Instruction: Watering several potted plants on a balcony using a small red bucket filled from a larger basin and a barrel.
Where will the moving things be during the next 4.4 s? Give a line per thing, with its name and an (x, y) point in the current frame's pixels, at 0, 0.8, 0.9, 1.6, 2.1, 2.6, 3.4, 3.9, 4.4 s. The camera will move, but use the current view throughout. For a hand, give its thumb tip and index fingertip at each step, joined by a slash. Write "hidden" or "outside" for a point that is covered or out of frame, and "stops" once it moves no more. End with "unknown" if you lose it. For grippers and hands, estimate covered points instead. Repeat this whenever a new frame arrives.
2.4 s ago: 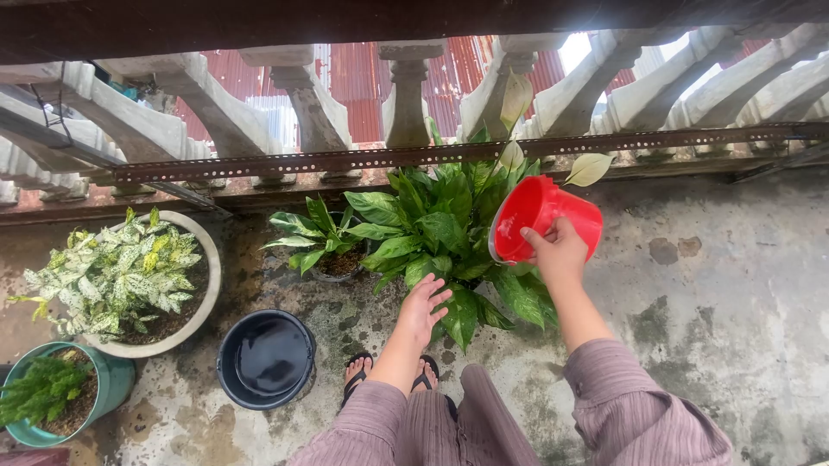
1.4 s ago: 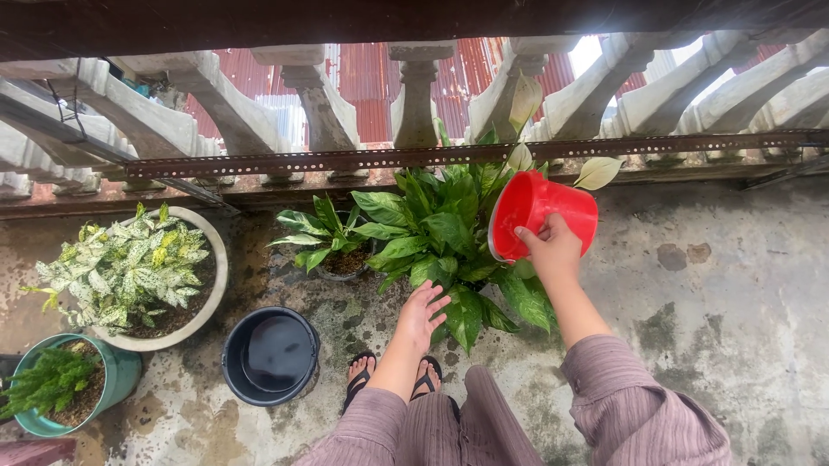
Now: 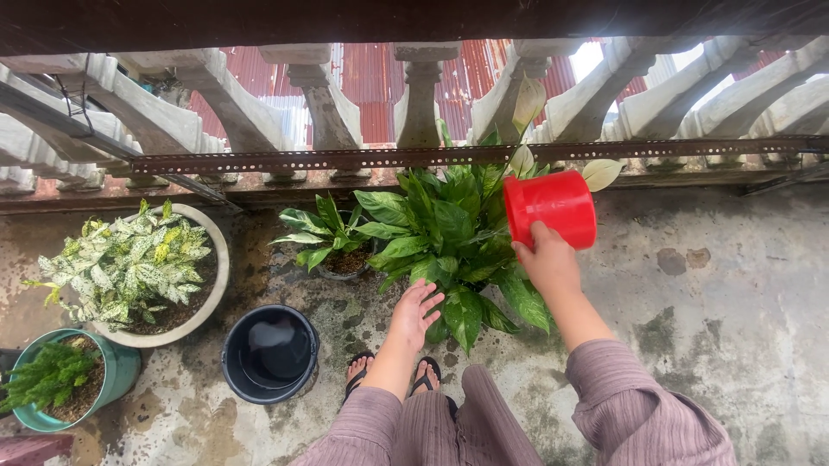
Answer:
small red bucket: (551, 211) (604, 292) (607, 330) (407, 452) (298, 415) (264, 390) (268, 349) (252, 357) (246, 393)
left hand: (422, 287)/(423, 277) (394, 303)/(391, 289) (380, 307)/(380, 292) (155, 393)/(167, 387) (191, 418)/(202, 402) (233, 417)/(244, 404) (252, 382)/(263, 375) (217, 388)/(221, 381) (191, 382)/(211, 366)
right hand: (514, 245)/(534, 238) (633, 301)/(634, 301) (644, 349)/(633, 343) (424, 454)/(423, 460) (300, 427)/(317, 428) (255, 396)/(271, 396) (255, 377)/(258, 368) (266, 371)/(275, 366) (264, 434)/(279, 420)

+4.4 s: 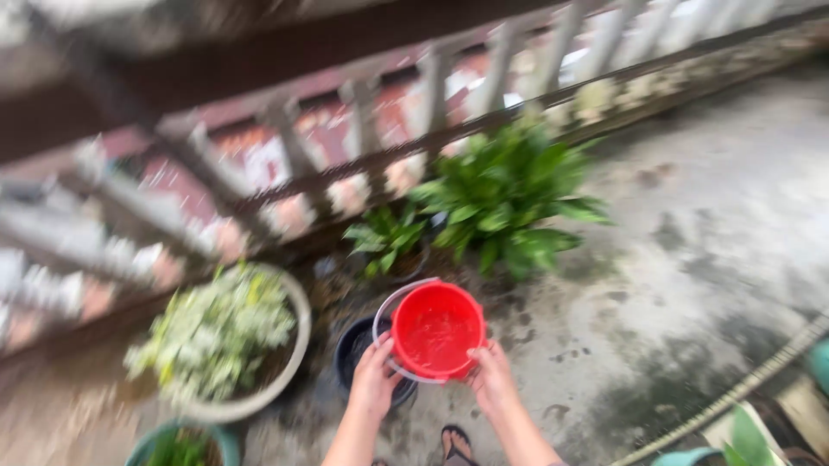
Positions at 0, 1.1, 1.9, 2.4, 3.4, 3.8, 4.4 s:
small red bucket: (438, 331) outside outside outside outside outside outside
left hand: (387, 341)/(388, 334) outside outside outside outside outside outside
right hand: (475, 348)/(477, 338) outside outside outside outside outside outside

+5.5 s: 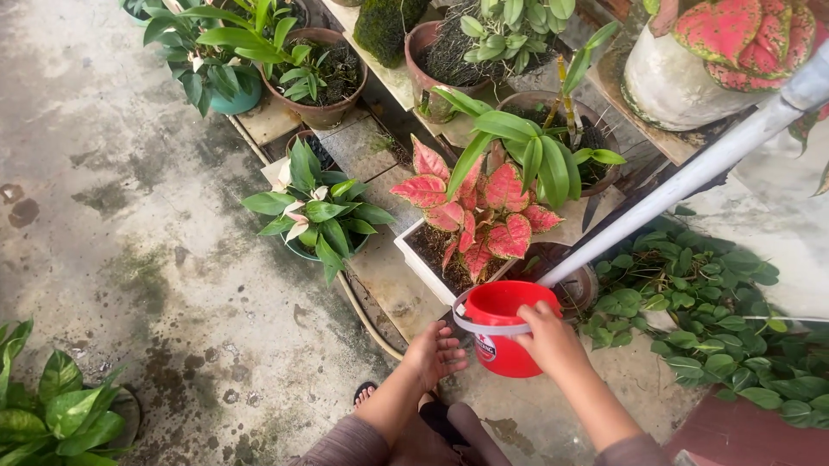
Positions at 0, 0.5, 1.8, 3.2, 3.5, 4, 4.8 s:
small red bucket: (512, 328) (511, 304) (409, 244) (422, 276) (419, 312) (459, 307) (362, 331)
left hand: (442, 325)/(448, 333) (422, 323)/(429, 325) (372, 279)/(379, 267) (382, 269)/(390, 264) (366, 299)/(381, 297) (405, 299)/(413, 290) (336, 352)/(329, 347)
right hand: (515, 336)/(522, 314) (498, 302)/(510, 284) (428, 245)/(432, 248) (424, 287)/(434, 286) (427, 326)/(436, 320) (476, 303)/(478, 300) (388, 358)/(385, 343)

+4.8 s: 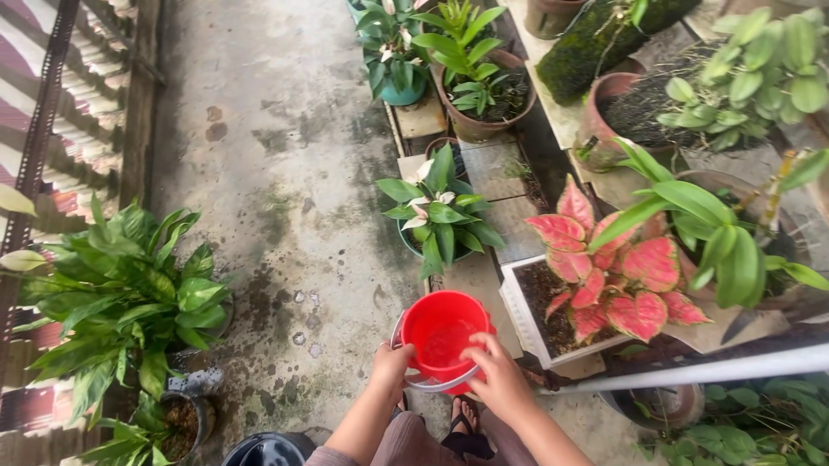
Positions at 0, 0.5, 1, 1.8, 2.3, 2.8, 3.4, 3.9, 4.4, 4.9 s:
small red bucket: (446, 340) (404, 295) (473, 245) (511, 157) (501, 149) (510, 159) (519, 183) (498, 179) (466, 158) (452, 154)
left hand: (414, 348)/(408, 340) (380, 311)/(370, 302) (400, 272)/(398, 268) (398, 222)/(398, 222) (398, 221)/(399, 221) (396, 223)/(397, 223) (400, 231)/(400, 231) (398, 234)/(399, 234) (384, 240)/(386, 239) (372, 244)/(373, 245)
right hand: (464, 378)/(466, 362) (425, 314)/(427, 319) (496, 252)/(501, 252) (505, 160)/(515, 158) (486, 158)/(497, 155) (503, 164)/(513, 164) (501, 197)/(513, 194) (497, 183)/(504, 183) (448, 172)/(459, 170) (448, 164)/(457, 162)

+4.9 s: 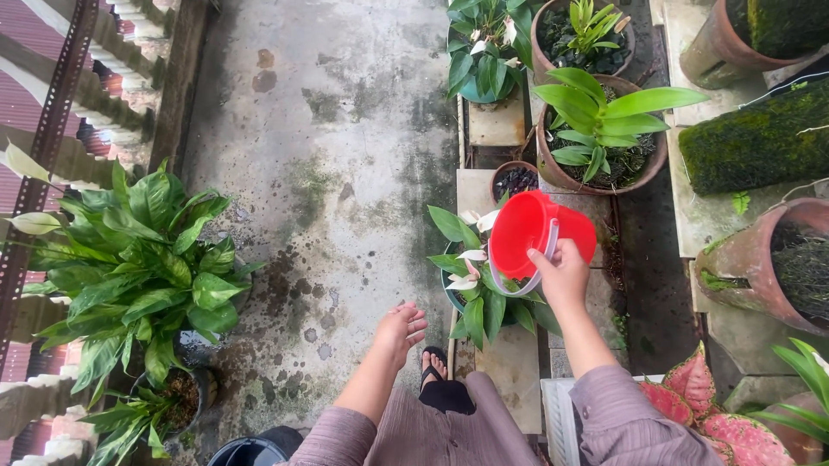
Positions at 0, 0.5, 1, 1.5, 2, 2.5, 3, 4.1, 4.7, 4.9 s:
small red bucket: (541, 237) (517, 233) (519, 253) (518, 293) (529, 290) (594, 282) (593, 242) outside outside outside
left hand: (413, 309)/(414, 303) (399, 313)/(400, 307) (404, 313)/(405, 307) (416, 313)/(416, 307) (412, 310)/(415, 307) (435, 308)/(435, 301) (428, 307)/(429, 300) outside outside outside
right hand: (533, 250)/(545, 248) (498, 256)/(513, 248) (513, 273)/(523, 267) (493, 323)/(505, 317) (523, 313)/(531, 312) (563, 305)/(580, 300) (552, 282)/(566, 276) outside outside outside

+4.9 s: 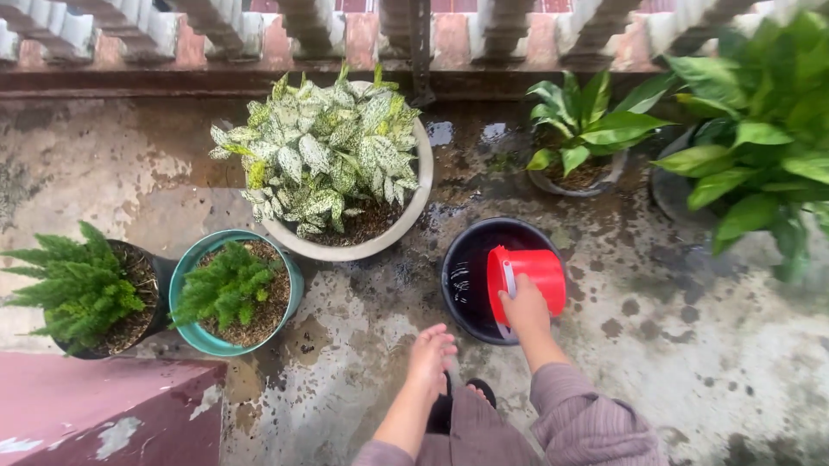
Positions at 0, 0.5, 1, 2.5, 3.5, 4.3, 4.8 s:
small red bucket: (526, 285) (496, 277) (566, 292) outside outside hidden hidden
left hand: (443, 338)/(445, 327) (447, 336)/(450, 326) (465, 339)/(468, 329) outside unknown
right hand: (500, 293)/(516, 283) (479, 283)/(492, 278) (600, 317)/(599, 294) outside outside unknown

